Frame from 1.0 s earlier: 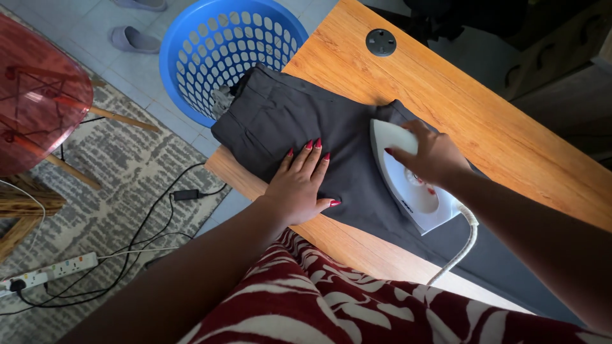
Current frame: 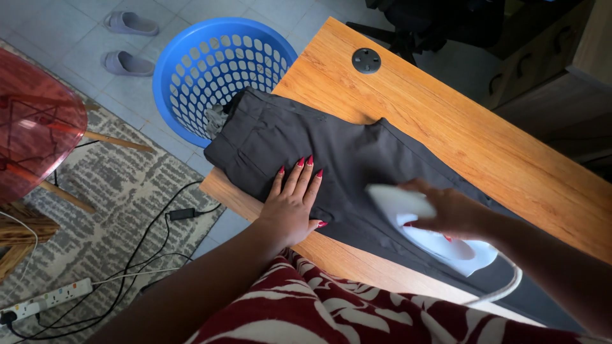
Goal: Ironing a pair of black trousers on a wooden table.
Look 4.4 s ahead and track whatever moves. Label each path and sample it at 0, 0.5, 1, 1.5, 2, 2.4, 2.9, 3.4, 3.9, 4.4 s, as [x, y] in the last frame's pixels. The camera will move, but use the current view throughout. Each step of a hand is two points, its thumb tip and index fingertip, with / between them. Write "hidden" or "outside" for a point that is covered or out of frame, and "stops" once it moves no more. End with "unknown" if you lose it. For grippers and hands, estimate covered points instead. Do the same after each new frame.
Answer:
white clothes iron: [435, 229] [432, 237] [455, 261] [450, 261] [456, 267] [484, 276] [480, 275] [442, 245] [455, 249] [482, 286]
left hand: [322, 223]/[318, 171] [333, 248]/[350, 206] [333, 254]/[352, 210] [344, 271]/[363, 223] [342, 278]/[369, 238] [345, 279]/[365, 234] [351, 260]/[370, 212] [350, 256]/[365, 211] [352, 245]/[379, 198] [367, 252]/[396, 200]
right hand: [400, 223]/[400, 187] [403, 243]/[399, 207] [420, 259]/[420, 221] [422, 265]/[417, 227] [423, 262]/[422, 226] [452, 265]/[452, 234] [443, 254]/[454, 224] [413, 220]/[428, 191] [436, 214]/[465, 197] [466, 247]/[496, 237]

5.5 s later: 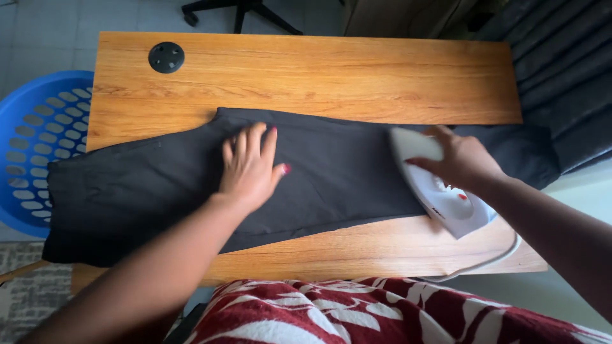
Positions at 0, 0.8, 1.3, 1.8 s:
white clothes iron: [443, 183] [383, 167] [450, 177] [453, 168]
left hand: [289, 173]/[277, 131] [246, 108]/[243, 106] [240, 122]/[228, 108] [319, 184]/[317, 128]
right hand: [407, 165]/[425, 136] [347, 158]/[358, 124] [416, 172]/[422, 134] [418, 171]/[416, 127]

